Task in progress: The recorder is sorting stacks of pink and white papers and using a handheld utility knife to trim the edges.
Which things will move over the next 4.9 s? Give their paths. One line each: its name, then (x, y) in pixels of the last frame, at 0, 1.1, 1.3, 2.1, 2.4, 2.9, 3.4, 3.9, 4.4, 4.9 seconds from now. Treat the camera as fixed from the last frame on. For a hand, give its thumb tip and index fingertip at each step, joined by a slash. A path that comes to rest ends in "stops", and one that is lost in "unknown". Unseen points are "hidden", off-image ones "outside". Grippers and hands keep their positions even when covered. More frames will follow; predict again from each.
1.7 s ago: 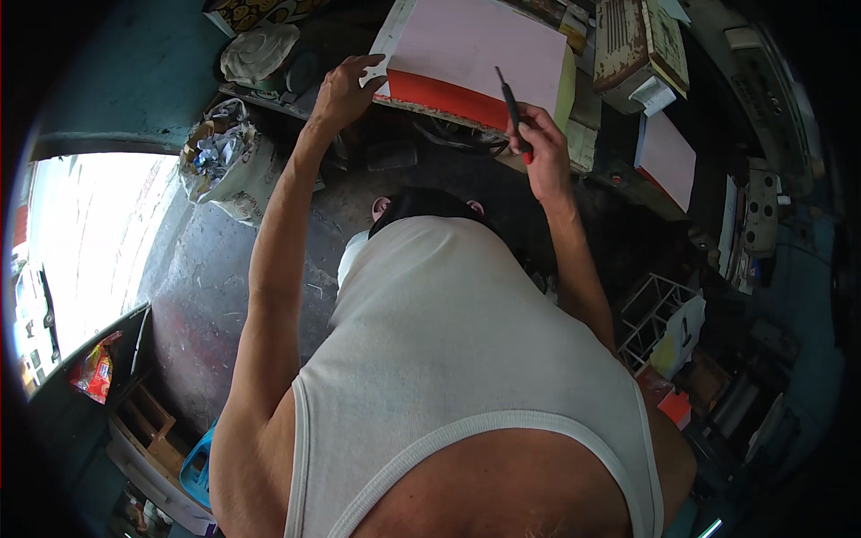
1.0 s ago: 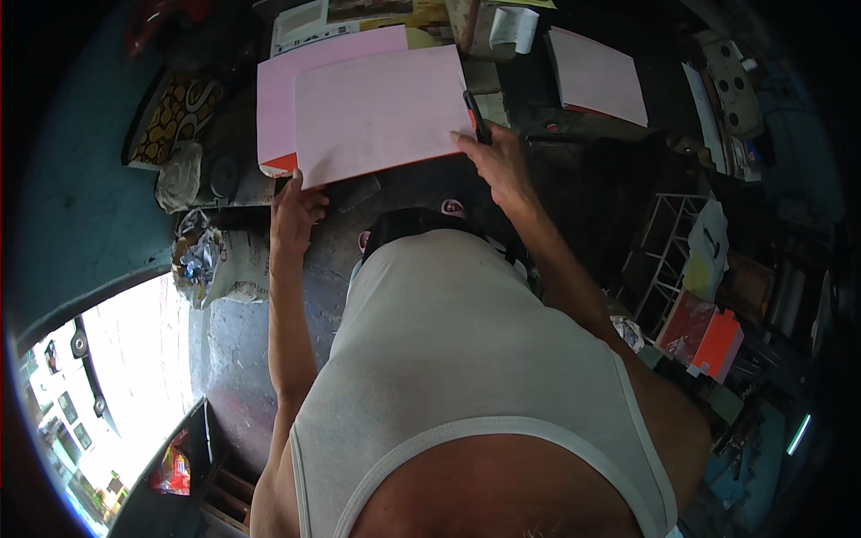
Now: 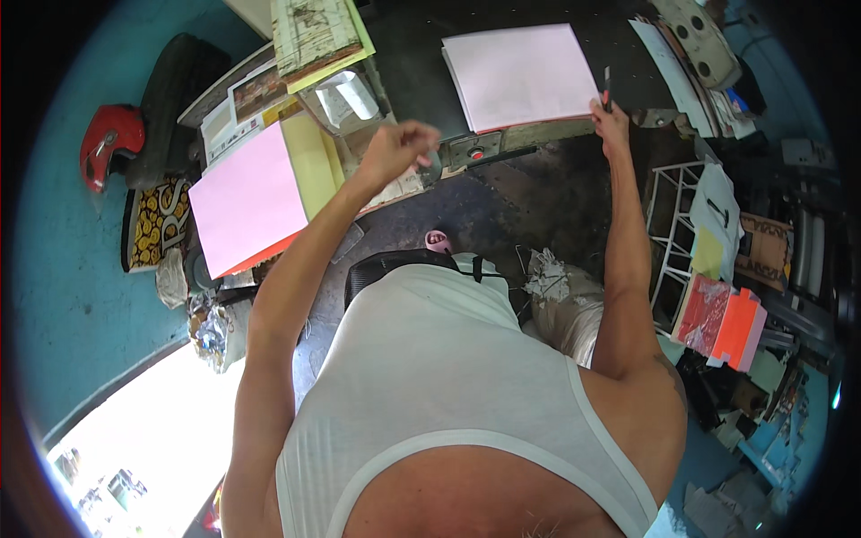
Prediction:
red and black utility knife: (607, 94) (388, 157) (389, 166) (332, 208) (334, 213) (341, 219) (316, 241) (280, 261) (232, 286) (252, 272)
left hand: (431, 136)/(435, 135) (286, 162)/(265, 155) (283, 162)/(263, 157) (269, 167)/(246, 160) (280, 167)/(251, 156) (255, 238)/(239, 218) outside outside (244, 529)/(222, 528) (197, 417)/(186, 406)
right hand: (594, 100)/(595, 98) (376, 170)/(380, 161) (377, 179)/(381, 171) (351, 208)/(344, 202) (345, 212)/(333, 210) (354, 221)/(339, 217) (318, 245)/(308, 234) (277, 264)/(271, 251) (235, 288)/(232, 276) (262, 283)/(263, 277)

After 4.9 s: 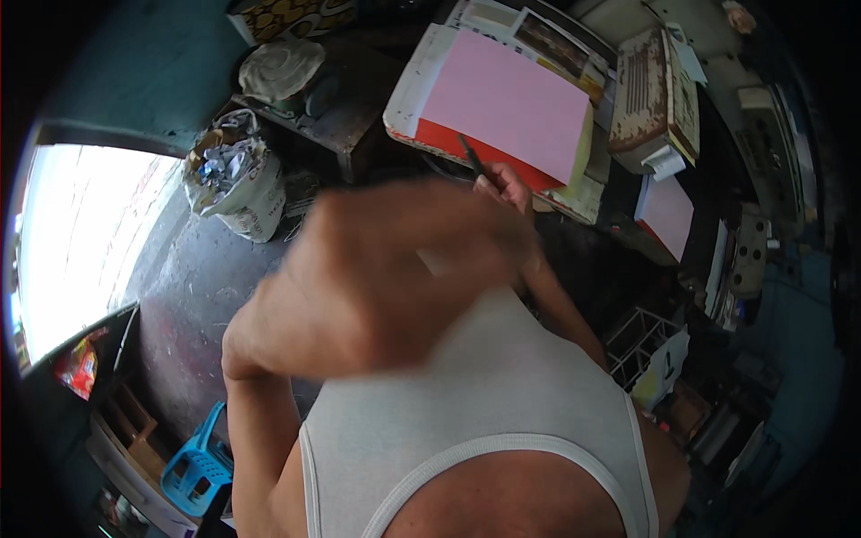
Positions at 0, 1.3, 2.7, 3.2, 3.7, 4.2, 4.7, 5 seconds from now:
red and black utility knife: (475, 159) (658, 254) (667, 240) (593, 199) (586, 177) (560, 190) (563, 196) (558, 199)
pink paper pad with red edge: (509, 104) (584, 211) (668, 212) stops
pink paper pad with red edge: hidden (528, 106) (528, 106) (517, 104) (513, 102) (507, 105) stops
left hand: (453, 280)/(480, 250) (549, 185)/(543, 152) (569, 129)/(565, 103) (564, 123)/(563, 94) (565, 114)/(563, 84) (565, 110)/(565, 78) (553, 131)/(562, 98) (517, 136)/(528, 104)
right hand: (480, 179)/(479, 174) (635, 254)/(633, 249) (660, 237)/(663, 240) (591, 208)/(595, 202) (591, 191)/(585, 184) (570, 201)/(562, 189) (570, 207)/(561, 192) (564, 212)/(557, 195)

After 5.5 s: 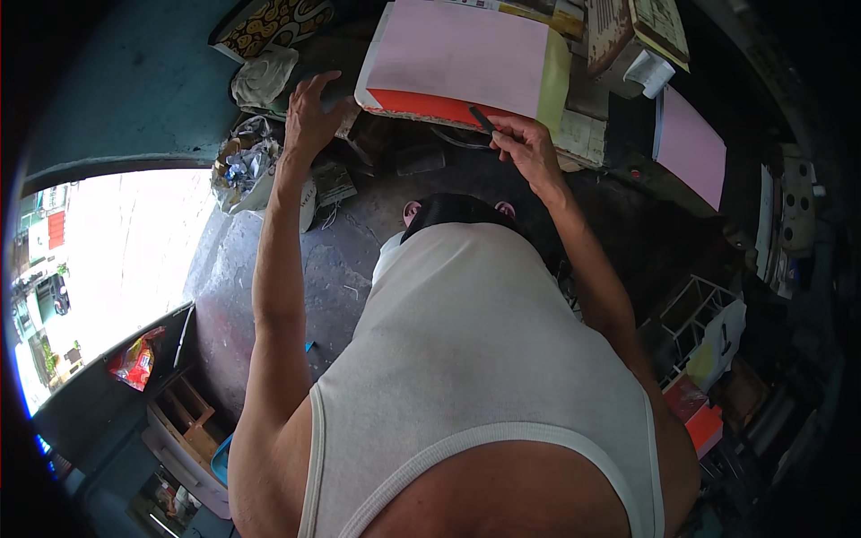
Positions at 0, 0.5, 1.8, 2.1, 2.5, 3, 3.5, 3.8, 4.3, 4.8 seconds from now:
red and black utility knife: (487, 124) (404, 106) (533, 140) (567, 137) (675, 167) (759, 238) (718, 196) (721, 217) (691, 183) (719, 309)
pink paper pad with red edge: (460, 56) (460, 56) (437, 89) (441, 99) (551, 105) (711, 176) (680, 145) (692, 149) stops
yellow paper sheet: (554, 83) (554, 83) (554, 83) (554, 83) (554, 83) (554, 83) (554, 83) (498, 88) (656, 162) (721, 273)
left hand: (347, 101)/(336, 71) (310, 122)/(301, 99) (350, 114)/(351, 106) (348, 128)/(350, 111) (421, 125)/(424, 103) (692, 171)/(683, 158) (599, 179)/(587, 171) (493, 141)/(493, 140) (634, 185)/(636, 168) (694, 219)/(684, 217)
right hand: (493, 134)/(487, 117) (411, 114)/(406, 101) (510, 144)/(513, 155) (530, 146)/(535, 148) (635, 167)/(632, 163) (745, 231)/(742, 224) (710, 194)/(710, 195) (711, 209)/(709, 211) (681, 182)/(676, 191) (708, 309)/(705, 306)

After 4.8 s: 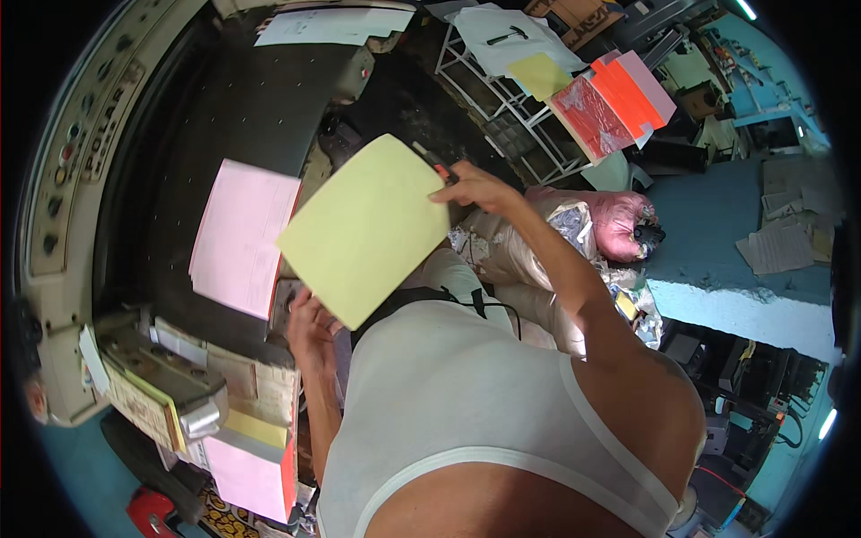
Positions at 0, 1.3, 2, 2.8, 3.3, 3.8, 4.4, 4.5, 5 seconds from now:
red and black utility knife: (436, 164) (561, 71) (537, 59) (425, 15) (527, 78) (543, 97) (394, 124) (361, 146) (302, 66)
yellow paper sheet: (366, 230) (538, 80) (541, 75) (541, 75) (541, 75) (541, 75) (541, 75) (541, 75) hidden
small white paper sheet: hidden hidden (350, 71) (389, 23) (514, 44) (547, 67) (542, 70) (542, 70) hidden
left hand: (305, 307)/(312, 287) (424, 153)/(415, 150) (439, 144)/(428, 145) (389, 234)/(378, 232) (386, 252)/(383, 250) (411, 190)/(401, 186) (402, 264)/(392, 266) (395, 291)/(388, 290) (258, 325)/(247, 335)
right hand: (434, 198)/(434, 191) (568, 72)/(568, 76) (537, 58)/(542, 61) (409, 25)/(419, 27) (514, 74)/(517, 77) (533, 91)/(533, 93) (389, 127)/(393, 129) (361, 153)/(363, 151) (309, 67)/(309, 59)

